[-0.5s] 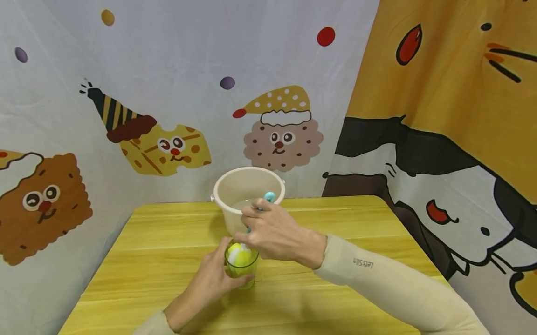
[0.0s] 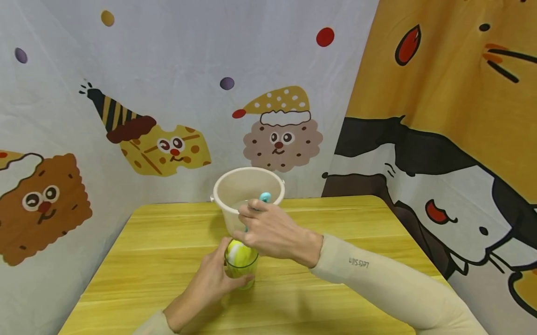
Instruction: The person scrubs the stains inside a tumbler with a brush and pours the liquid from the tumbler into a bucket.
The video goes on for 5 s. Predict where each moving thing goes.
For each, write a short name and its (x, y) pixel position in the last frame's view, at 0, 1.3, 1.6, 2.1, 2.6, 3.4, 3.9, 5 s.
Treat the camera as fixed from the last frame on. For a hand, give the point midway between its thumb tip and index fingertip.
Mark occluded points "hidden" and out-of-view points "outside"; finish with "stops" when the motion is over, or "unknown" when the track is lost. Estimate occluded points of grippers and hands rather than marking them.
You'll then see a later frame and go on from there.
right hand: (246, 231) (249, 233) (251, 235) (252, 239) (255, 246) (259, 244) stops

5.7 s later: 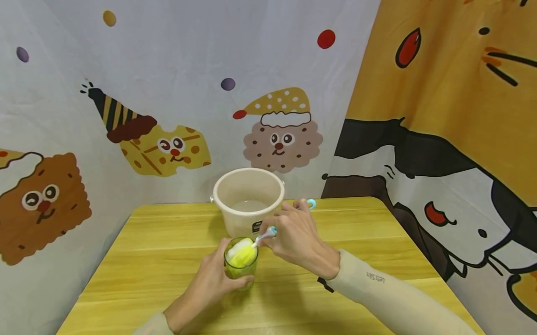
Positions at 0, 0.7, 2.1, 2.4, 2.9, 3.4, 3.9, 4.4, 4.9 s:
yellow and white sponge brush with turquoise handle: (251, 248) (248, 249) (245, 258) (246, 256) (248, 252) (247, 250) (244, 249) stops
right hand: (262, 241) (253, 243) (248, 244) (253, 240) (258, 237) (260, 233) (258, 234) (256, 228) (256, 229)

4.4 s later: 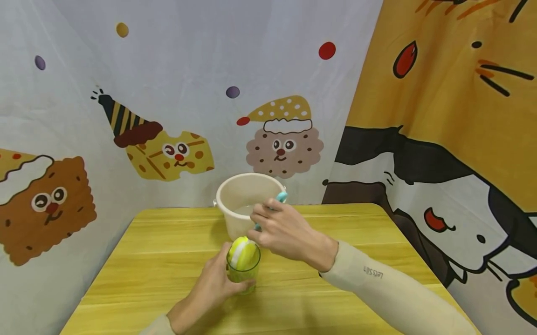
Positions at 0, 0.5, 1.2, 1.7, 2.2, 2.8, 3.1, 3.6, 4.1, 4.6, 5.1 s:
right hand: (259, 231) (259, 231) (257, 231) (254, 234) (254, 233) (255, 232) (256, 231) (258, 233) (260, 235) (258, 241) (257, 241)

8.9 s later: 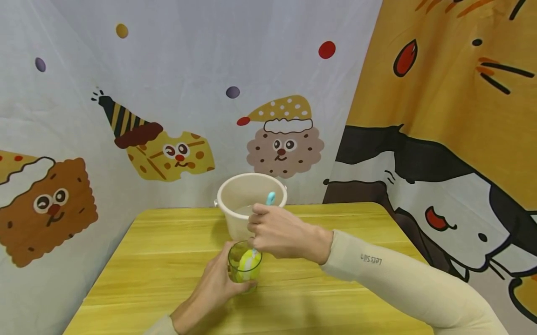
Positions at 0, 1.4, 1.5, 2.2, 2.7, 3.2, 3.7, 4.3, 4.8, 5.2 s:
right hand: (263, 241) (260, 242) (260, 242) (259, 242) (251, 241) (252, 243) (249, 244) (248, 242) (250, 237) (256, 241)

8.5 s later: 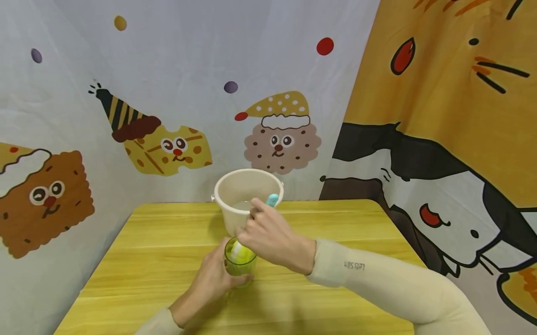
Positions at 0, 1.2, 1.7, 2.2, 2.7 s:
right hand: (251, 232) (238, 229) (238, 227) (245, 230) (249, 237)

